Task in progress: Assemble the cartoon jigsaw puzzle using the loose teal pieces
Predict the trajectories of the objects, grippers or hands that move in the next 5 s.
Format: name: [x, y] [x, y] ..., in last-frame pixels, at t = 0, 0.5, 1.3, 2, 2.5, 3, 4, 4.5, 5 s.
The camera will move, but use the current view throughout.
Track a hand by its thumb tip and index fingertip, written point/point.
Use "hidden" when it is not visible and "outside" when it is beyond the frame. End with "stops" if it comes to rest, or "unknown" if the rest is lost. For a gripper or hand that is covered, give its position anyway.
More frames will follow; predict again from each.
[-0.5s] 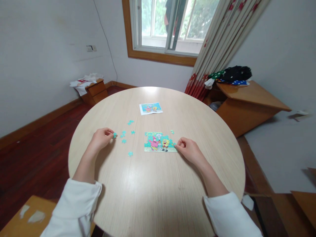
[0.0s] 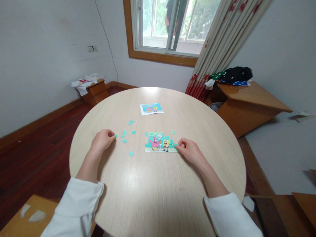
teal puzzle piece: [116, 136] hidden hidden [126, 133] [126, 132] hidden hidden [128, 130] [123, 125]
left hand: [115, 137]/[114, 138] [118, 132]/[118, 133] [125, 134]/[127, 133] [126, 134]/[126, 133] [126, 133]/[126, 132] [125, 132]/[127, 132] [128, 131]/[129, 132] [129, 127]/[127, 126] [123, 127]/[123, 123]
right hand: [176, 146]/[179, 148] [176, 146]/[179, 149] [177, 146]/[180, 149] [177, 135]/[175, 134] [173, 133]/[172, 131] [173, 134]/[174, 132] [174, 134]/[170, 132] [175, 131]/[172, 130] [176, 130]/[173, 129]

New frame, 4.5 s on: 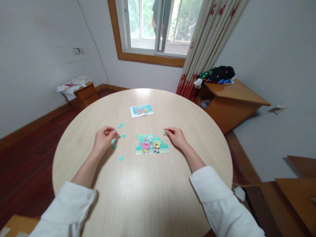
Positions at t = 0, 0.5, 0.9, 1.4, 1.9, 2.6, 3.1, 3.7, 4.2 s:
teal puzzle piece: [118, 134] [111, 130] [106, 130] [103, 142] stops
teal and yellow puzzle piece: [164, 132] [165, 132] [166, 132] [166, 132] [166, 131] [157, 134] stops
left hand: [117, 131]/[115, 131] [111, 132]/[111, 128] [104, 132]/[103, 127] [84, 131]/[77, 134] [102, 134]/[101, 136] [107, 135]/[104, 138] [107, 135]/[104, 138] [107, 135]/[105, 138] [115, 134]/[114, 136]
right hand: [165, 131]/[162, 131] [166, 130]/[163, 129] [167, 130]/[164, 129] [167, 130]/[165, 129] [167, 130]/[164, 129] [156, 133]/[155, 133] stops

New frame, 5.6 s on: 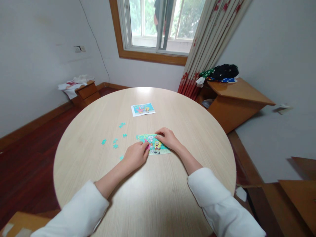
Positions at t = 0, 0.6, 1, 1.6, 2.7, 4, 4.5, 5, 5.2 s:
teal puzzle piece with lettering: hidden hidden hidden hidden [136, 133] [144, 135] [145, 134] stops
left hand: [149, 148]/[149, 146] [158, 145]/[155, 140] [159, 145]/[155, 140] [159, 145]/[155, 142] [138, 134]/[138, 132] [142, 136]/[142, 135] [142, 136]/[143, 135] [145, 135]/[145, 135] [145, 135]/[145, 136]
right hand: [156, 137]/[155, 135] [156, 136]/[155, 135] [155, 136]/[154, 135] [156, 135]/[153, 134] [158, 130]/[155, 131] [147, 137]/[147, 134] [148, 136]/[146, 135] stops

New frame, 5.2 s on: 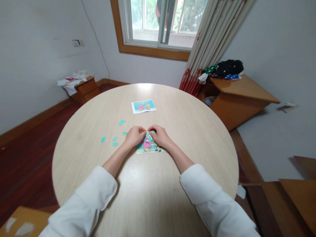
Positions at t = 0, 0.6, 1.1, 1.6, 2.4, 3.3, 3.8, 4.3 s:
teal puzzle piece with lettering: [147, 132] [147, 132] [147, 132] [147, 133] [146, 133] [143, 133] [142, 133] [140, 132]
left hand: [145, 132]/[146, 133] [146, 132]/[146, 133] [146, 135]/[146, 133] [147, 136]/[146, 133] [146, 136]/[146, 133] [141, 135]/[142, 132] [140, 135]/[142, 133] [138, 133]/[141, 133]

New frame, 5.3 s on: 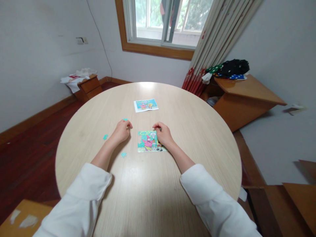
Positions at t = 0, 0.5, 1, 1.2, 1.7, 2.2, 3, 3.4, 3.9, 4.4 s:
teal puzzle piece with lettering: [135, 129] [132, 128] [134, 129] [134, 129] [134, 128] [134, 128] [134, 129] [142, 132] [142, 132] [144, 131]
left hand: [126, 130]/[132, 129] [127, 127]/[133, 127] [133, 128]/[134, 126] [135, 128]/[134, 127] [133, 130]/[136, 129] [134, 129]/[136, 129] [138, 129]/[139, 131] [141, 134]/[142, 134] [141, 135]/[142, 133] [143, 131]/[143, 133]
right hand: [158, 129]/[153, 129] [158, 129]/[154, 128] [159, 129]/[155, 127] [158, 128]/[155, 128] [159, 129]/[155, 128] [159, 129]/[155, 128] [166, 125]/[166, 122] [146, 133]/[144, 131] stops

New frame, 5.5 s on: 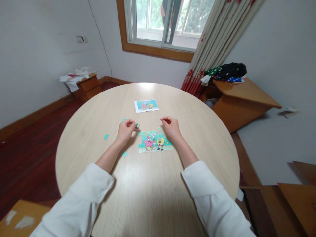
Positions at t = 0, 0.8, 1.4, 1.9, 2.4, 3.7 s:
teal and yellow puzzle piece: [160, 128] [159, 128] [160, 129] [147, 129] [145, 131] hidden
left hand: [137, 124]/[136, 125] [135, 125]/[137, 123] [137, 128]/[136, 126] [136, 131]/[138, 133] [139, 136]/[140, 137] [139, 136]/[144, 134]
right hand: [162, 121]/[159, 121] [160, 129]/[159, 129] [160, 131]/[160, 130] [147, 129]/[146, 129] [145, 132]/[146, 132] [150, 125]/[153, 125]

